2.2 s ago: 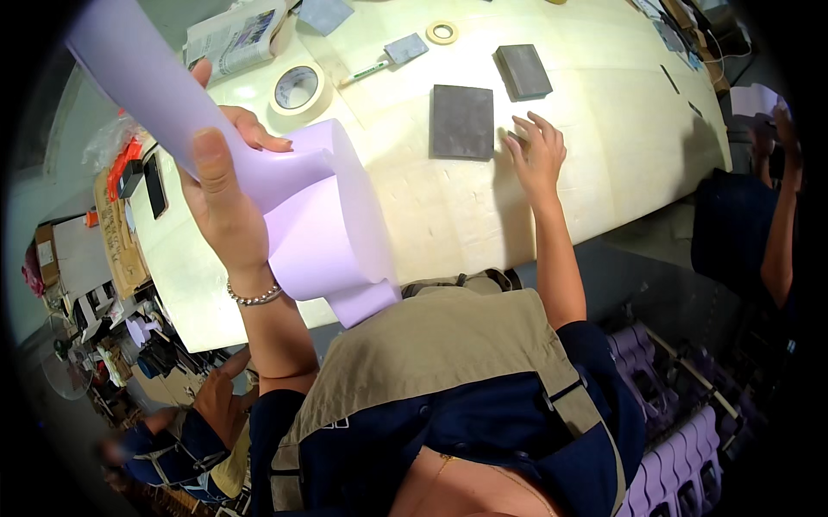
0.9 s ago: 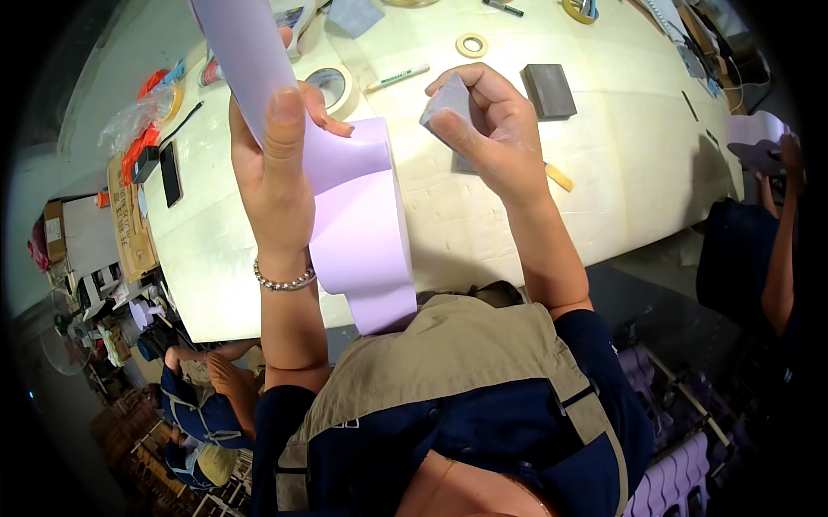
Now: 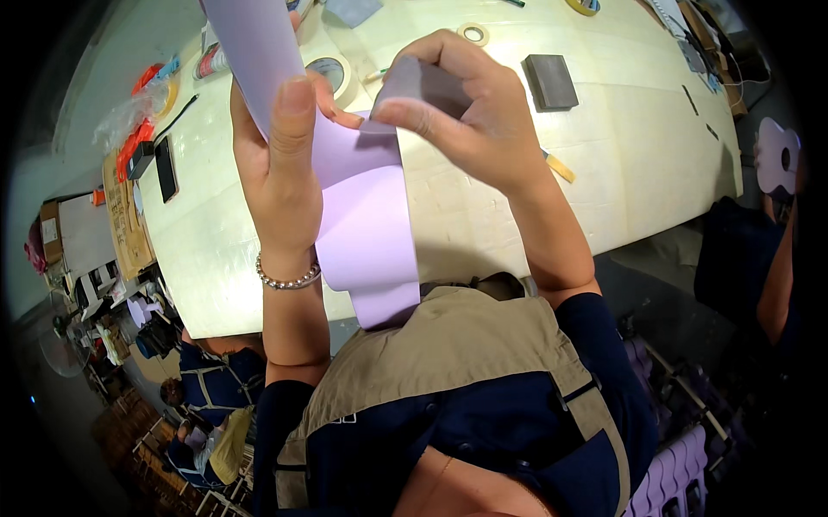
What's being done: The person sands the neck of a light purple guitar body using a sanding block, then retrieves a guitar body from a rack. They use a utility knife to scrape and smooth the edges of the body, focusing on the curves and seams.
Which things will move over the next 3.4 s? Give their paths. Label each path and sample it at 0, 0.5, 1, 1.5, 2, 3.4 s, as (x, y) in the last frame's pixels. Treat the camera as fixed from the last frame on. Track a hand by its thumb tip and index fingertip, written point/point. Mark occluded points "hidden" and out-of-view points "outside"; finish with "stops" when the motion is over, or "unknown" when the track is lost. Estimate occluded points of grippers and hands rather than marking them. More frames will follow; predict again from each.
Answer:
small thin gray sanding pad: (420, 88) (436, 90) (441, 81) (417, 125) (423, 125) (421, 142)
right hand: (372, 123)/(396, 76) (391, 94)/(413, 69) (385, 106)/(410, 65) (373, 134)/(394, 92) (375, 125)/(389, 89) (395, 161)/(379, 138)

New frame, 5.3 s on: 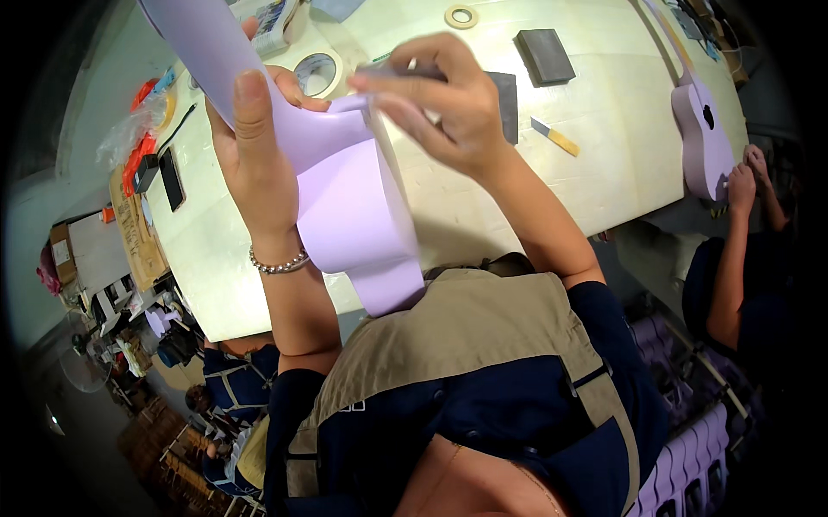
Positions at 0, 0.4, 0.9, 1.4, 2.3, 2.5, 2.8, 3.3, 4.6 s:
light purple guitar: (339, 184) (345, 181) (356, 175) (361, 186) (360, 176) (347, 183) (355, 187) (389, 189) (382, 181)
small thin gray sanding pad: (404, 76) (418, 72) (433, 59) (414, 91) (459, 96) (452, 101) (491, 91) (446, 91) outside
left hand: (243, 68)/(255, 31) (256, 65)/(266, 25) (269, 54)/(272, 18) (250, 58)/(249, 34) (273, 46)/(262, 21) (242, 66)/(238, 39) (260, 48)/(264, 18) (342, 29)/outside (321, 29)/(329, 2)
right hand: (384, 100)/(364, 77) (375, 115)/(374, 33) (377, 92)/(382, 26) (408, 87)/(420, 77) (467, 105)/(470, 106) (454, 107)/(466, 109) (487, 91)/(486, 94) (411, 97)/(440, 81) (457, 163)/(423, 133)

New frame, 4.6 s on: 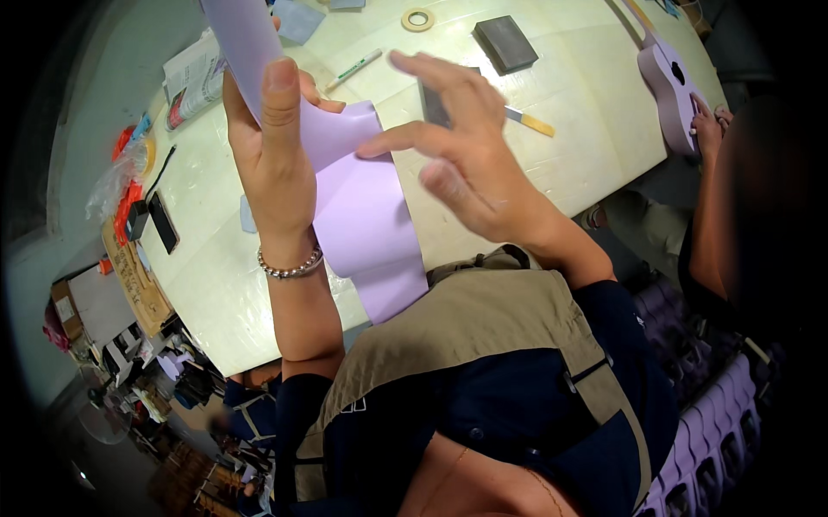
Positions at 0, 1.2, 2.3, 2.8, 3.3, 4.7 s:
light purple guitar: (356, 194) (324, 205) (392, 208) (383, 190) (445, 243) (435, 226)
yellow-handled utility knife: (530, 121) (530, 121) (528, 104) (584, 193) (530, 301) (476, 208)
left hand: (272, 61)/(277, 32) (186, 302)/(193, 287) (288, 272)/(305, 256) (270, 288)/(259, 286) (400, 285)/(407, 272) (438, 265)/(407, 192)
right hand: (422, 163)/(388, 141) (481, 157)/(446, 163) (529, 103)/(529, 105) (581, 182)/(571, 190) (534, 281)/(527, 287) (480, 229)/(485, 196)

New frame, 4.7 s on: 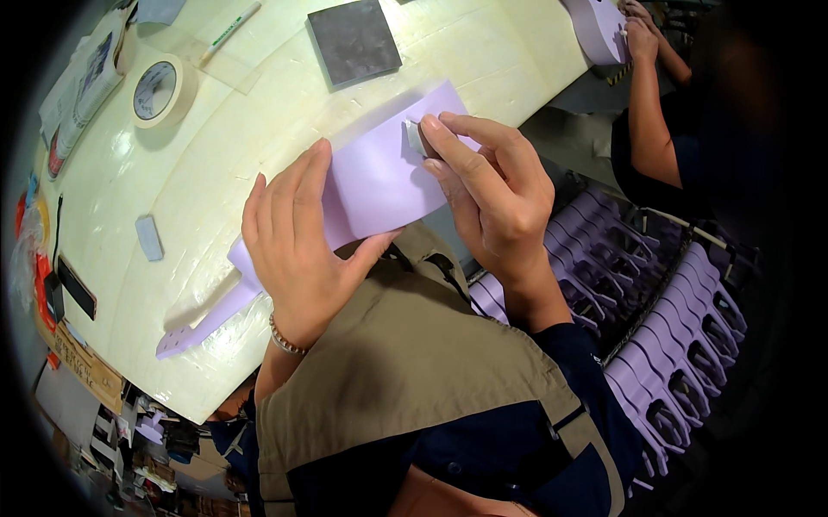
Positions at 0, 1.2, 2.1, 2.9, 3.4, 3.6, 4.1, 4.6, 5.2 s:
yellow-handled utility knife: (424, 141) (428, 143) (425, 142) (422, 142) (422, 139) (420, 142) (420, 145) (444, 140) (527, 145)
white and green pen: (230, 32) (230, 32) (230, 32) (230, 32) (230, 32) (230, 32) (230, 32) (230, 32) (247, 13)
right hand: (428, 169)/(432, 124) (443, 169)/(429, 128) (452, 163)/(431, 126) (451, 166)/(427, 126) (443, 167)/(429, 126) (454, 164)/(425, 127) (458, 165)/(427, 131) (464, 167)/(447, 126) (507, 152)/(488, 120)

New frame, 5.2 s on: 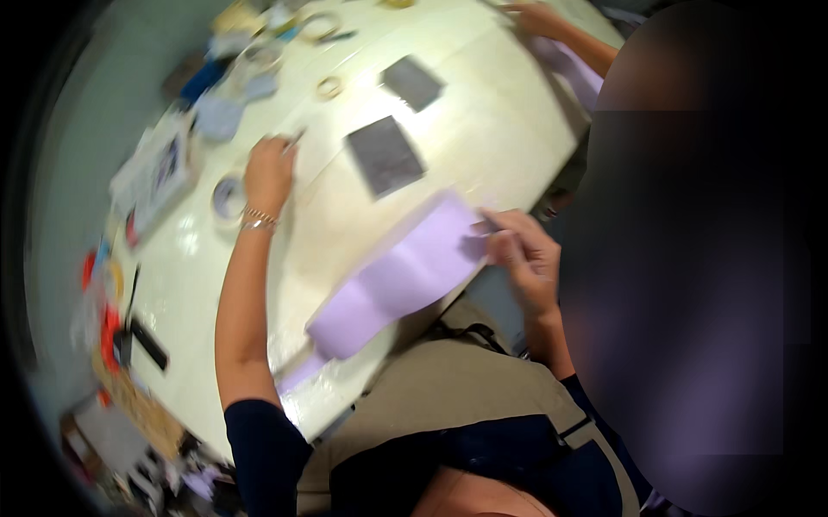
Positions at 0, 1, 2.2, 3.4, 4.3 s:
yellow-handled utility knife: (492, 226) (465, 318) (437, 321) (433, 246) (433, 245)
white and green pen: (292, 141) (418, 359) (375, 370) (360, 310) (360, 309)
left hand: (291, 152)/(284, 146) (437, 341)/(410, 319) (417, 356)/(389, 332) (405, 312)/(362, 264) (405, 311)/(362, 264)
right hand: (494, 231)/(475, 211) (469, 320)/(468, 319) (437, 327)/(427, 321) (444, 255)/(427, 235) (447, 253)/(427, 235)

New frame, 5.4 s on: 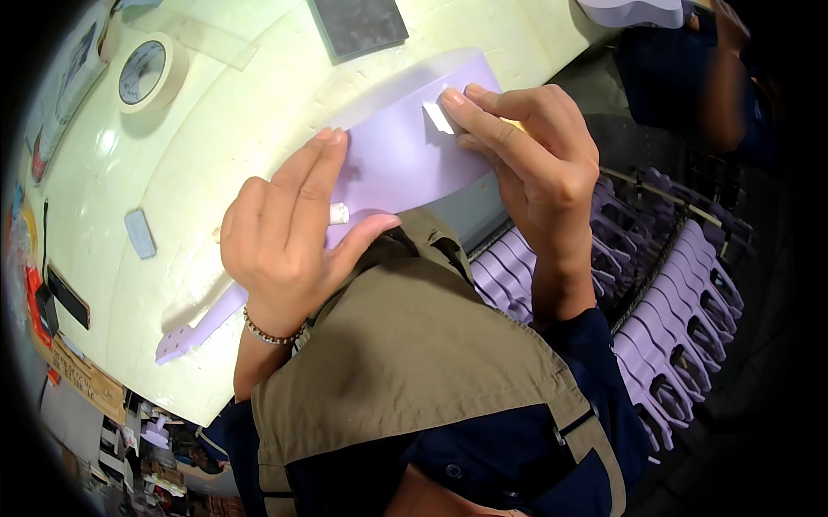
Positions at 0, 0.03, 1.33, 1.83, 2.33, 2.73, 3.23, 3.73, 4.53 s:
light purple guitar: (384, 153) (384, 152) (397, 148) (408, 142) (405, 143) (406, 145) (408, 145) (405, 145) (401, 143)
yellow-handled utility knife: (452, 120) (451, 119) (479, 211) (436, 172) (426, 168) (426, 167) (426, 176) (425, 172) (406, 178)
white and green pen: (338, 213) (338, 213) (303, 253) (332, 241) stops
left hand: (382, 212)/(334, 136) (383, 213)/(334, 137) (336, 235)/(309, 177) (359, 223)/(335, 163) (363, 225)/(344, 165) stops
right hand: (465, 134)/(453, 100) (465, 134)/(453, 100) (471, 220)/(476, 196) (438, 195)/(442, 169) (430, 192)/(431, 159) (433, 187)/(433, 158) (429, 198)/(429, 168) (422, 196)/(426, 165) (420, 196)/(415, 165)

